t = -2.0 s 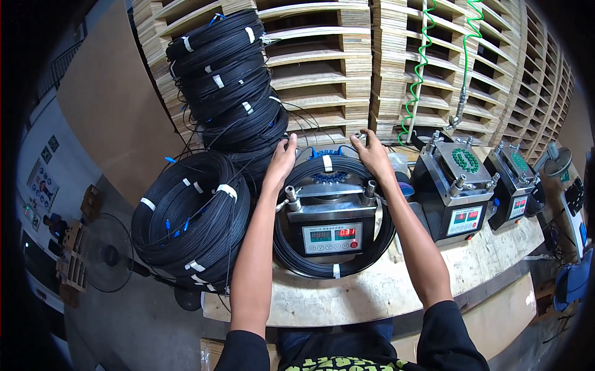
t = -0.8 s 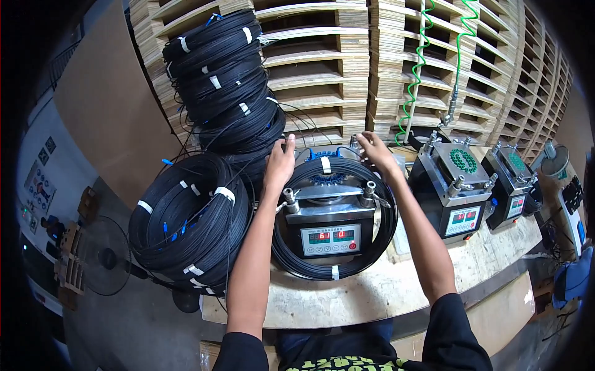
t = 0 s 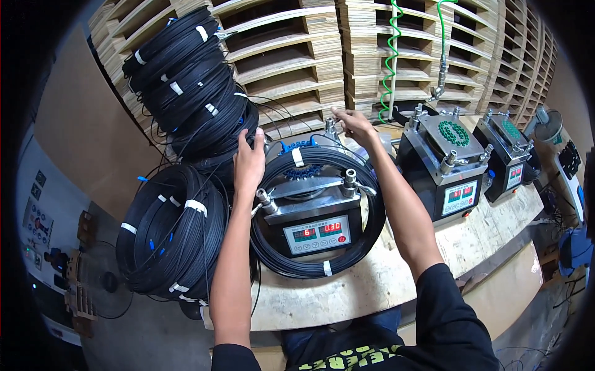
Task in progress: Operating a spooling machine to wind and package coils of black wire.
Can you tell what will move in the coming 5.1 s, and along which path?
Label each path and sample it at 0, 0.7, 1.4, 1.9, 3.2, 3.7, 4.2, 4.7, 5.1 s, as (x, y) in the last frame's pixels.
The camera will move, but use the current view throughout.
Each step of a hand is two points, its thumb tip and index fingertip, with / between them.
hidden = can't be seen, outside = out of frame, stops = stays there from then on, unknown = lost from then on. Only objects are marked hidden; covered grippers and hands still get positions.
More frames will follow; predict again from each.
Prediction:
right hand: (333, 113)/(335, 119) (325, 123)/(327, 115) (319, 124)/(324, 109) (327, 133)/(331, 120) (325, 132)/(328, 119) (329, 131)/(331, 120) (330, 132)/(331, 121) (369, 173)/(379, 178) (364, 190)/(373, 172)

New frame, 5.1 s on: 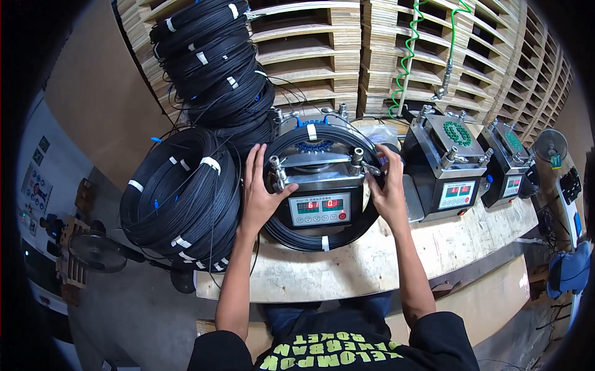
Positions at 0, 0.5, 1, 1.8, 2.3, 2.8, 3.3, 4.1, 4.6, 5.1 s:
left hand: (301, 186)/(265, 147) (300, 176)/(273, 145) (298, 173)/(271, 145) (293, 175)/(272, 148) (292, 173)/(273, 146) (308, 132)/(310, 104) (307, 123)/(301, 115) (283, 115)/(288, 106) (300, 150)/(289, 115) (294, 134)/(289, 108)
right hand: (371, 171)/(381, 155) (372, 175)/(378, 175) (361, 175)/(365, 174) (331, 125)/(331, 118) (330, 118)/(333, 117) (336, 115)/(342, 111) (337, 116)/(343, 111) (349, 110)/(344, 103) (341, 146)/(341, 113) (349, 134)/(340, 111)

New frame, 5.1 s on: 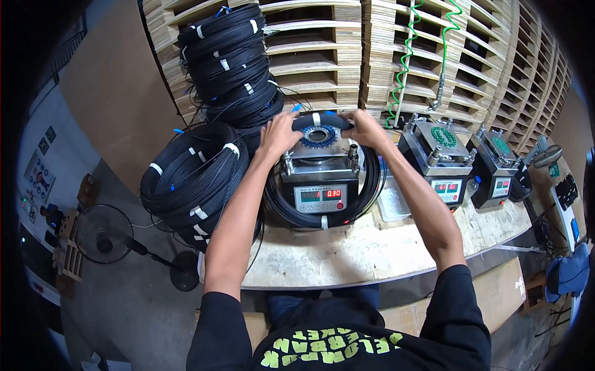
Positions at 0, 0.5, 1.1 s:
black wire coil with white tape: (323, 171) (338, 208) (322, 264)
left hand: (300, 133)/(296, 112) (316, 179)/(311, 162) (308, 235)/(308, 224)
right hand: (346, 135)/(339, 116) (368, 180)/(362, 158) (343, 236)/(344, 223)

